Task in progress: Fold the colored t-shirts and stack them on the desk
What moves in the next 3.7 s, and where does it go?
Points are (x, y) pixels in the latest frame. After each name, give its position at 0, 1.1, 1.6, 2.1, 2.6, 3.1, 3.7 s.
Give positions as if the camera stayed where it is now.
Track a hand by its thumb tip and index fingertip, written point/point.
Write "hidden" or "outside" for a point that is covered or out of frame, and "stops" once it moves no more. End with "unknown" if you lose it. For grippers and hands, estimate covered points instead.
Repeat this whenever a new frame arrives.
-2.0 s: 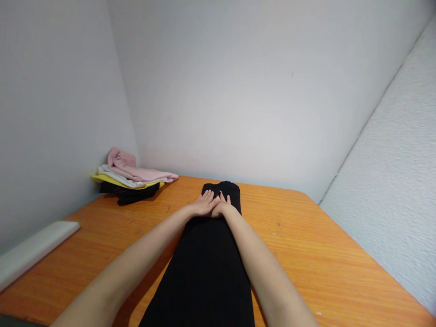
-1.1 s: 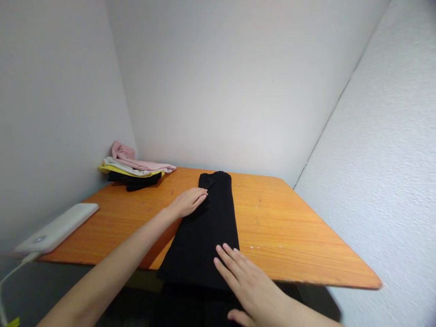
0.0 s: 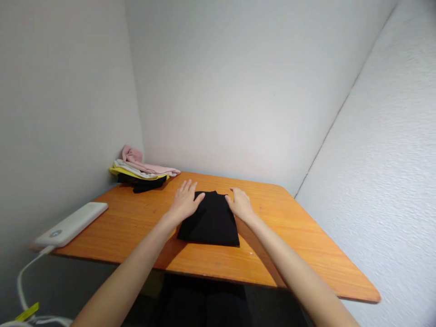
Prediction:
black t-shirt: (211, 218) (294, 238) (319, 251) (293, 227) stops
pink t-shirt: (143, 164) (143, 164) (143, 164) (143, 164) (138, 164) (185, 161) (224, 213)
left hand: (203, 192)/(197, 183) (303, 257)/(288, 235) (339, 285)/(313, 249) (162, 220)/(158, 210) (158, 224)/(153, 211) (158, 224)/(153, 211) (168, 184)/(165, 176)
right hand: (227, 194)/(230, 188) (297, 238)/(294, 224) (325, 259)/(310, 242) unknown

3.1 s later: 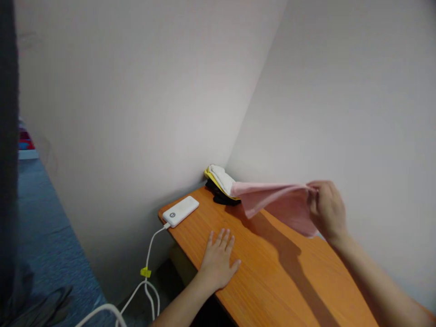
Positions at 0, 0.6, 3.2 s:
pink t-shirt: (283, 202) (325, 304) (349, 283)
left hand: (242, 260)/(235, 237) (251, 213)/(249, 201) (331, 150)/(310, 136)
right hand: (307, 194)/(305, 191) outside unknown

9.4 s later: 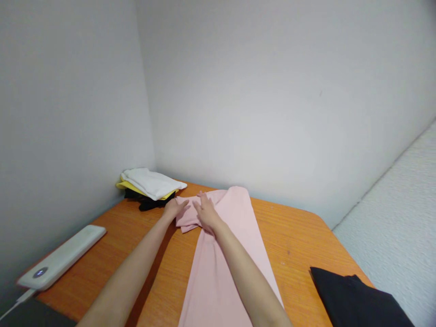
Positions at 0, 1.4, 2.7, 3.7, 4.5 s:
pink t-shirt: (228, 254) (222, 265) (224, 294) (221, 293) (219, 293)
right hand: (194, 205)/(197, 196) (207, 217)/(213, 208) (275, 278)/(280, 254) (225, 236)/(228, 221) (241, 269)/(240, 257)

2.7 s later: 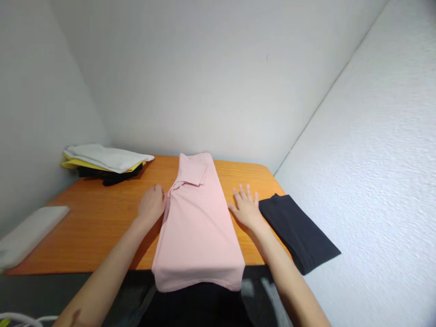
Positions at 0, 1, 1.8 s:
left hand: (168, 194)/(165, 194) (173, 219)/(164, 226) (150, 292)/(146, 298)
right hand: (232, 205)/(236, 191) (195, 188)/(197, 178) (207, 202)/(207, 198)

